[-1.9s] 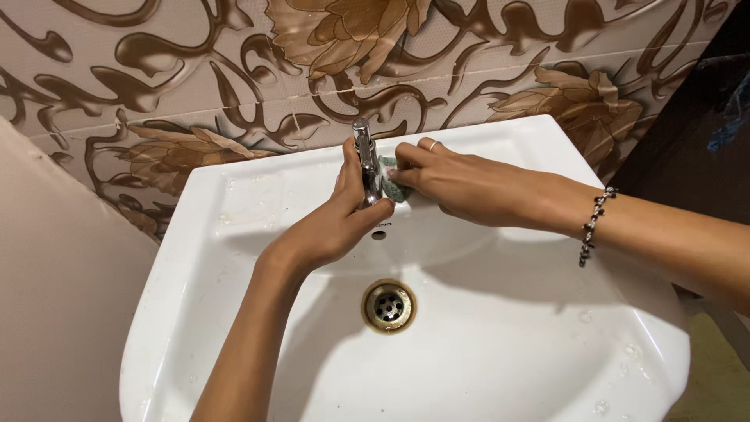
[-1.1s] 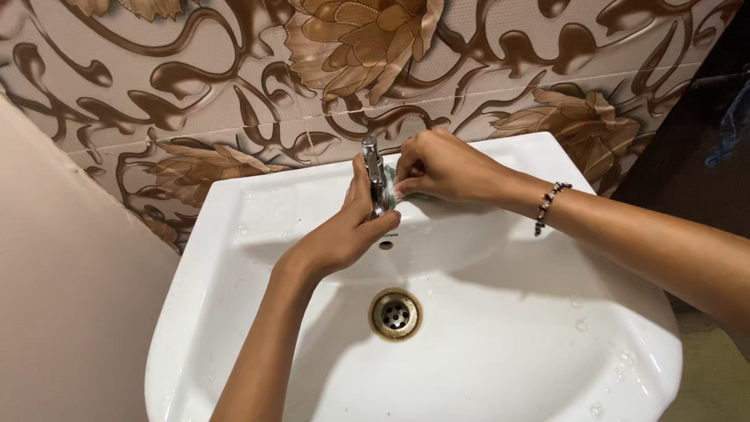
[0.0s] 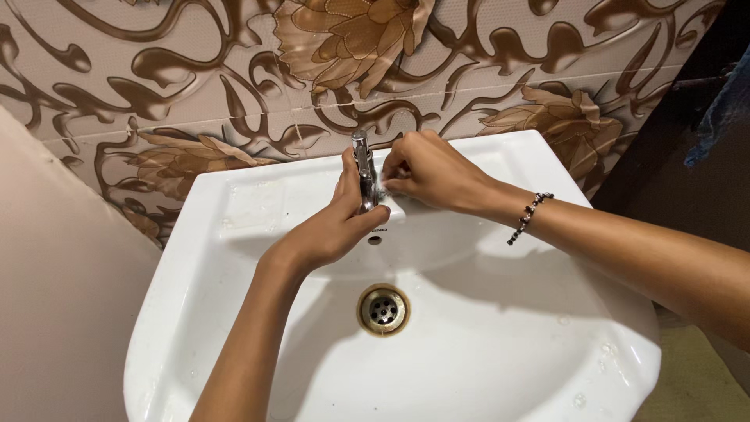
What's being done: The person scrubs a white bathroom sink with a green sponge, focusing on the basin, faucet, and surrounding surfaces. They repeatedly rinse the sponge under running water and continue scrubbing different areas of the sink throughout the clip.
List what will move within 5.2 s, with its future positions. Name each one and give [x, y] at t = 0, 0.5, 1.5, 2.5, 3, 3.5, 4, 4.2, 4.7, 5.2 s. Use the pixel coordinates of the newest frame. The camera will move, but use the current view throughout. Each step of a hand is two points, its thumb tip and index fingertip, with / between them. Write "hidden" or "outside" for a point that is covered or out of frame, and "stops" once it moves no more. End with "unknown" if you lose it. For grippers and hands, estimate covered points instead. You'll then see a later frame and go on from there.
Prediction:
green sponge: [381, 188] [394, 179] [420, 162] [443, 139] [432, 142] [421, 146] [461, 143] [448, 153] [448, 151] [467, 195]
right hand: [387, 186]/[385, 176] [385, 163]/[380, 159] [431, 166]/[424, 159] [459, 158]/[446, 151] [382, 169]/[371, 165] [440, 162]/[429, 162] [476, 157]/[464, 151] [462, 164]/[452, 156] [460, 156]/[450, 154] [489, 202]/[474, 197]

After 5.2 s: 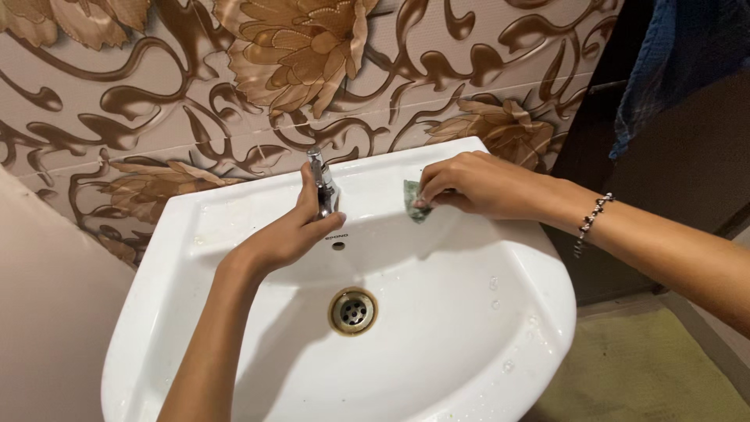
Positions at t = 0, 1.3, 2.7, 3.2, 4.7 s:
green sponge: [415, 200] [380, 205] [428, 198] [397, 205] [339, 172]
right hand: [433, 206]/[422, 202] [396, 218]/[383, 214] [445, 203]/[446, 199] [417, 208]/[412, 206] [352, 173]/[338, 167]

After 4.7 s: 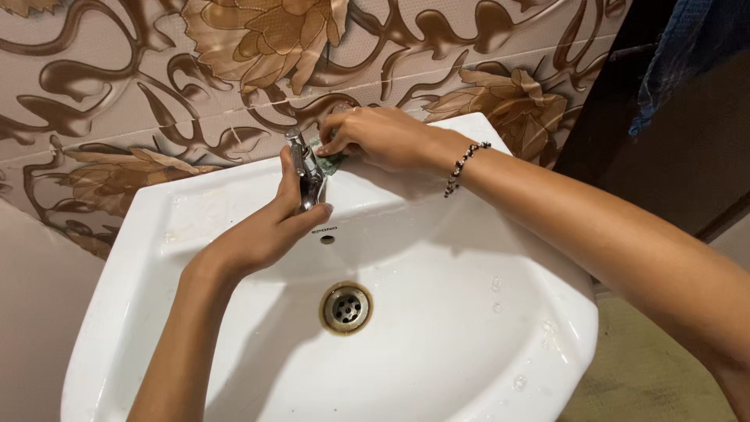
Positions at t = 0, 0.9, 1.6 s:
green sponge: [327, 159] [483, 188] [485, 149]
left hand: [325, 208]/[280, 149] [324, 199]/[275, 146] [618, 421]/[491, 303]
right hand: [342, 161]/[326, 155] [521, 209]/[483, 193] [513, 170]/[487, 155]

